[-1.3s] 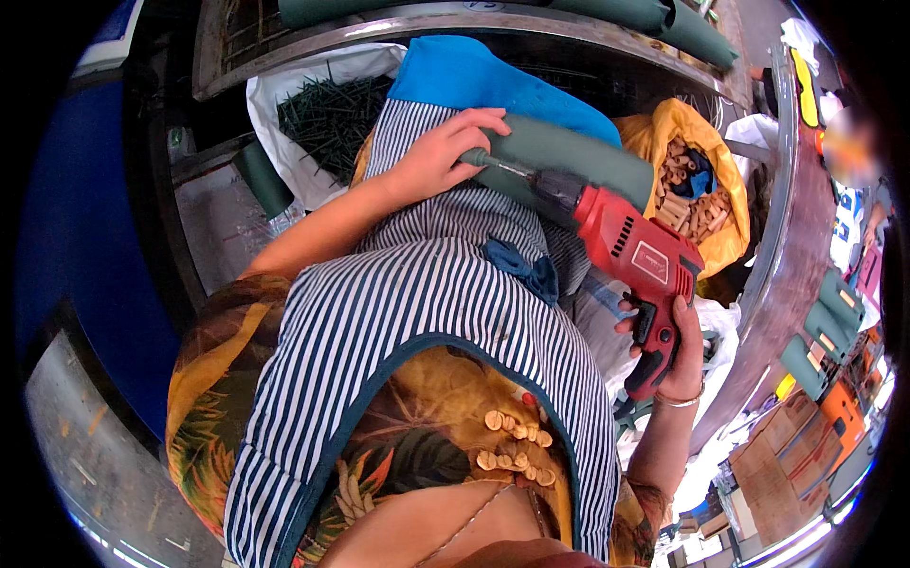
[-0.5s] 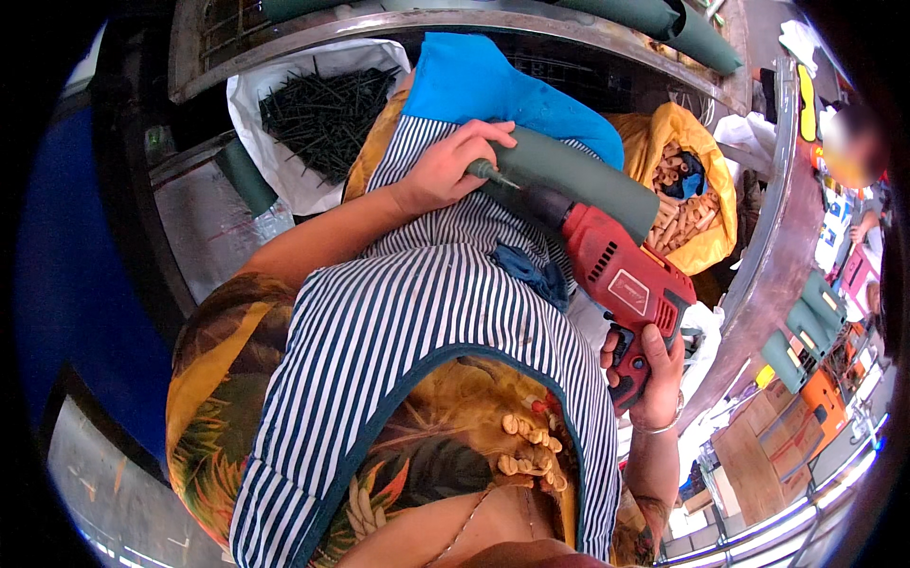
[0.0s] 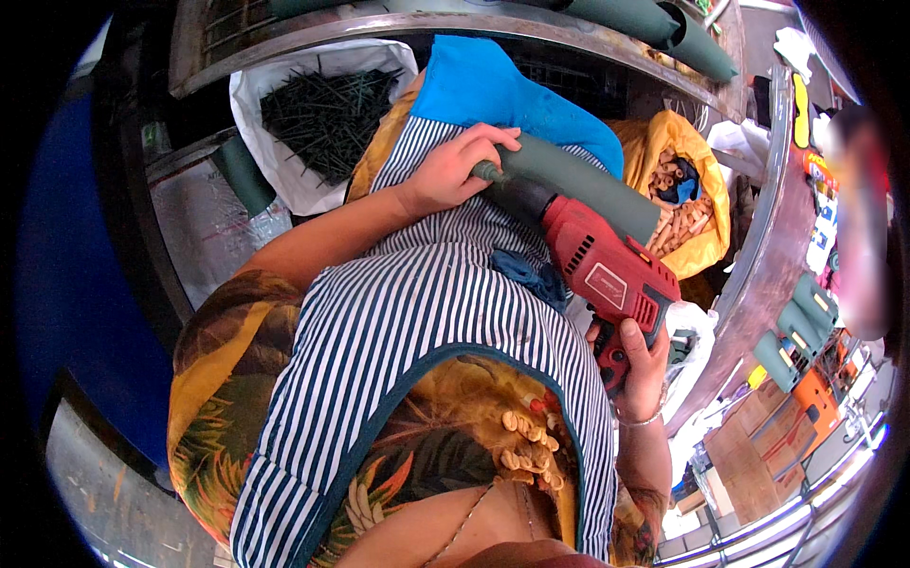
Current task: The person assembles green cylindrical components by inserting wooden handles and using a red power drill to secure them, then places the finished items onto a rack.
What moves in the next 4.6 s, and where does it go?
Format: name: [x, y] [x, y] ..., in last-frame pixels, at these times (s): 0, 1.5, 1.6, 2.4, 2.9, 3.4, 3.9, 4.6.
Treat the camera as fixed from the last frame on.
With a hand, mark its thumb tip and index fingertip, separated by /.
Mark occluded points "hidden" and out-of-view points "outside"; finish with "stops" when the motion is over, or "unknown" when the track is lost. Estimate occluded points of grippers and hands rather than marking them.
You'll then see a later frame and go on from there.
red power drill: [604, 270] [655, 254] stops
green plastic jug body: [576, 185] [587, 188] [584, 187] [587, 219] [579, 223] [587, 229] [604, 211] [553, 131]
wooden handle: hidden hidden hidden [581, 215] [594, 245] [695, 230] [571, 220] [528, 52]
left hand: [495, 176]/[496, 169] [540, 111]/[546, 98] [525, 101]/[534, 85] [562, 133]/[574, 136] [569, 142]/[570, 148] [567, 136]/[567, 146] [562, 161]/[564, 174] [514, 73]/[511, 59]
right hand: [630, 318]/[625, 297] [644, 209]/[649, 212] [643, 193]/[648, 197] [574, 227]/[600, 202] [576, 234]/[592, 221] [675, 214]/[693, 213] [550, 234]/[575, 217] [657, 324]/[672, 325]

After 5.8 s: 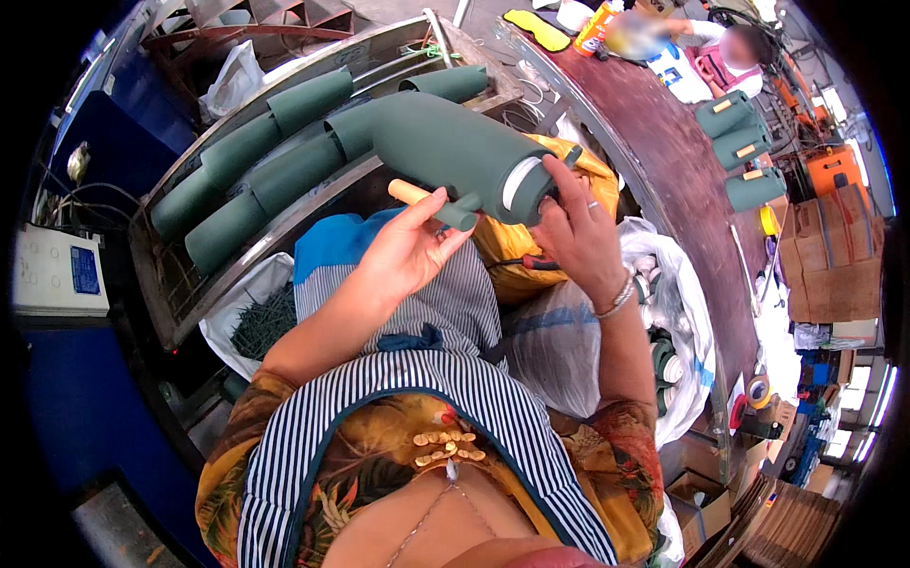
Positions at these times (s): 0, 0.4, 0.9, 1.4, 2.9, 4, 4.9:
green plastic jug body: [455, 153] [447, 140] [422, 119] [408, 232] [420, 240] [468, 191] [454, 207]
wooden handle: [412, 193] [413, 191] [402, 208] [360, 212] [357, 200] [401, 143] [414, 184]
round green base cap: hidden hidden hidden hidden [551, 230] [568, 200] [525, 198]
left hand: [438, 192]/[459, 193] [443, 188]/[457, 187] [438, 215]/[427, 205] [343, 234]/[345, 208] [311, 234]/[310, 212] [321, 175]/[326, 156] [360, 228]/[340, 195]
right hand: [543, 223]/[551, 207] [505, 208]/[543, 188] [514, 193]/[492, 192] [646, 509]/[644, 512] [594, 217]/[571, 201] [577, 231]/[573, 181] [542, 189]/[509, 168]

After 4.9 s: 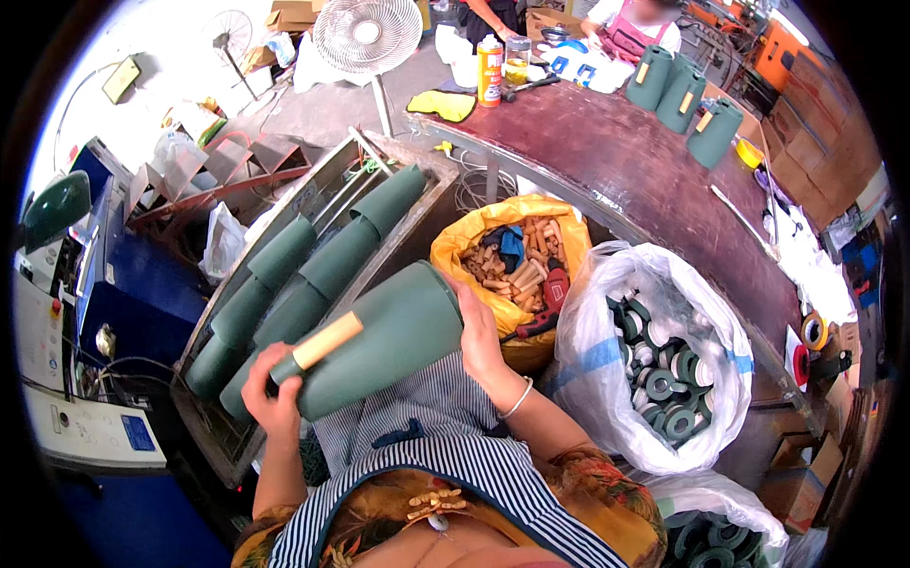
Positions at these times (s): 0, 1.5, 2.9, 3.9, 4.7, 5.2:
green plastic jug body: [381, 338] [575, 224] [683, 138] stops
wooden handle: [327, 341] hidden hidden [683, 144] stops
left hand: [312, 381]/[293, 358] [423, 309]/[409, 249] [367, 483]/[363, 472] [310, 522]/[301, 524] [288, 487]/[295, 471] [303, 480]/[307, 466]
right hand: [465, 282]/[435, 273] [602, 235]/[614, 230] [433, 352]/[432, 345] [494, 312]/[490, 305] [312, 480]/[284, 464] [326, 492]/[281, 488]

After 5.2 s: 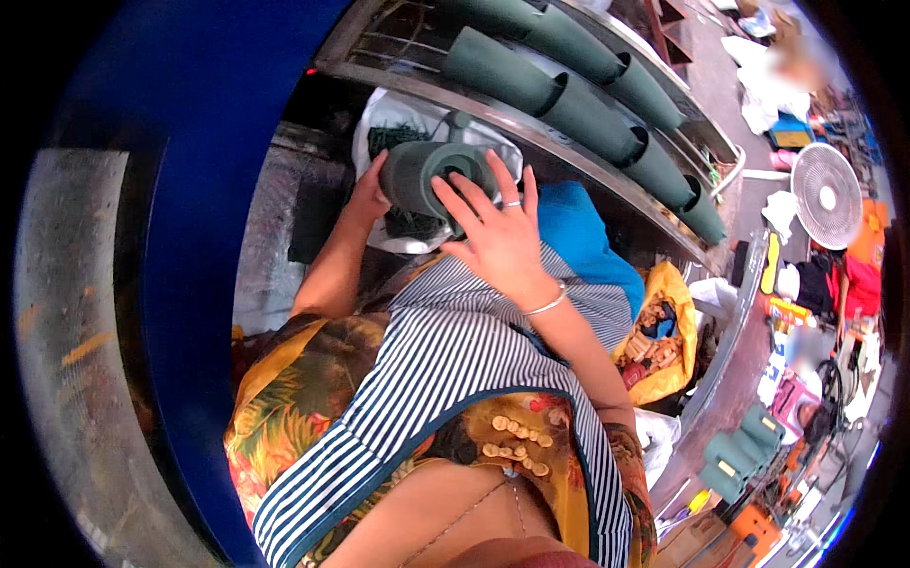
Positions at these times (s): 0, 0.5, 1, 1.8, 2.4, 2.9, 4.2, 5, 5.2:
green plastic jug body: [434, 179] [524, 147] [719, 153] [703, 151] stops
green plastic jug body: [651, 97] [651, 97] [651, 97] [625, 80] [688, 57] [689, 212] [670, 211] [732, 330] [719, 324]
blue and dark gray cloth: [660, 321] [660, 321] [660, 321] [660, 321] [660, 321] [660, 321] [651, 324] [708, 316] [726, 309]
left hand: [382, 157]/[400, 155] [458, 125]/[466, 118] [710, 128]/[700, 122] [655, 120]/[671, 108] [706, 42]/[698, 25] [695, 203]/[702, 182] [695, 222]/[713, 200] [721, 339]/[737, 320] [699, 353]/[718, 342]
right hand: [448, 247]/[435, 185] [605, 181]/[641, 165] [582, 315]/[579, 298] [580, 293]/[569, 280] [567, 293]/[573, 279] [562, 300]/[569, 294] [668, 349]/[662, 346] [689, 337]/[706, 333] [713, 332]/[727, 326]

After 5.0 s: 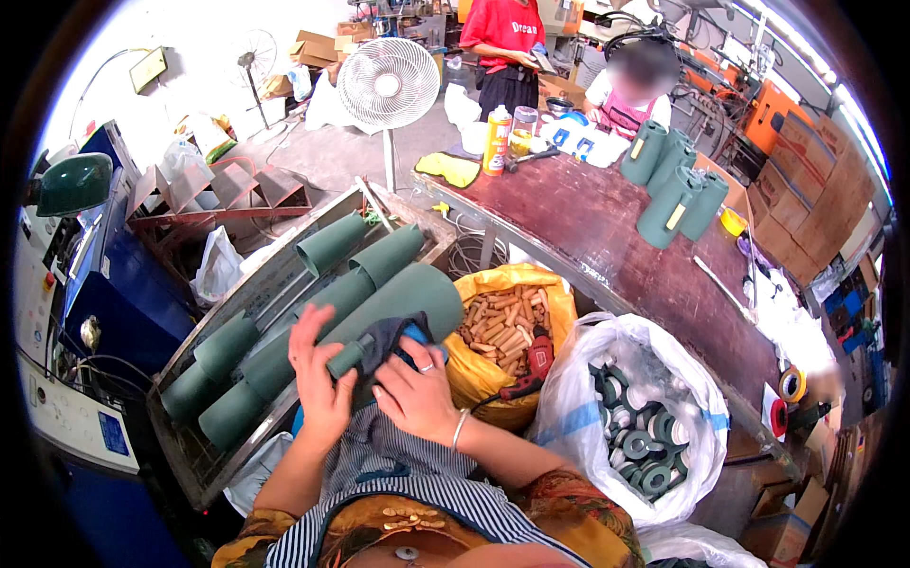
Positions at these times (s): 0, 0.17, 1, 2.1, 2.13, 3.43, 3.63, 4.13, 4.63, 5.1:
red power drill: [537, 359] [537, 359] [537, 359] [537, 359] [537, 359] [547, 361] [546, 358] [553, 352] [549, 362] [455, 394]
green plastic jug body: [401, 315] [390, 335] [394, 320] [371, 393] [369, 395] [382, 412] [384, 415] [387, 420] [390, 423] [390, 433]
blue and dark gray cloth: [392, 339] [398, 306] [459, 300] hidden hidden [488, 322] stops
left hand: [364, 369]/[342, 351] [373, 398]/[358, 380] [318, 360]/[326, 344] [291, 381]/[311, 387] [289, 383]/[306, 387] [333, 449]/[326, 435] [334, 451]/[325, 439] [336, 451]/[328, 441] [338, 449]/[331, 438] [342, 457]/[332, 447]
right hand: [378, 391]/[378, 369] [390, 350]/[389, 328] [483, 276]/[464, 251] [418, 367]/[406, 360] [421, 372]/[409, 365] [537, 374]/[541, 375] [542, 367]/[538, 370] [551, 362]/[553, 361] [579, 399]/[532, 397] [513, 405]/[467, 418]

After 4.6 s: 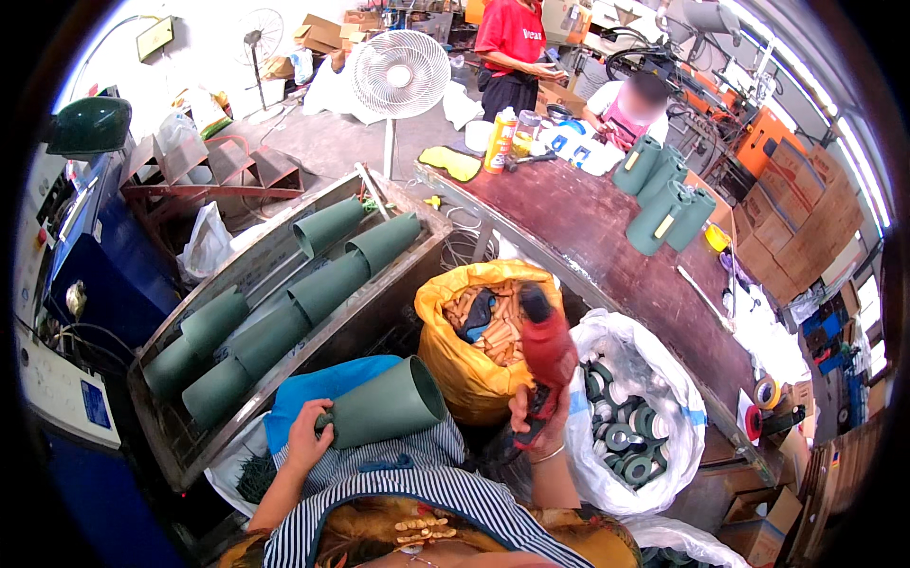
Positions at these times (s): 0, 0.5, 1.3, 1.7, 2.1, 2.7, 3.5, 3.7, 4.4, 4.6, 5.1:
red power drill: [547, 348] [459, 371] [458, 384] [444, 370] [416, 388] [426, 389] [426, 392] [425, 397] [454, 396] [466, 394] [463, 400]
green plastic jug body: [384, 405] [384, 415] [387, 429] [390, 405] [379, 425] [384, 426] [384, 426] [387, 430] [386, 413] stops
left hand: [331, 429]/[325, 418] [334, 438]/[325, 427] [336, 431]/[334, 421] [339, 411]/[335, 402] [339, 437]/[338, 421] [348, 443]/[340, 434] [349, 443]/[342, 435] [352, 443]/[343, 436] [351, 436]/[339, 426] stops
right hand: [572, 386]/[527, 383] [512, 387]/[466, 399] [509, 400]/[463, 415] [495, 388]/[454, 398] [464, 400]/[434, 417] [471, 399]/[444, 415] [473, 403]/[446, 419] [474, 404]/[449, 423] [484, 389]/[466, 413] [495, 389]/[476, 414] [491, 396]/[473, 419]

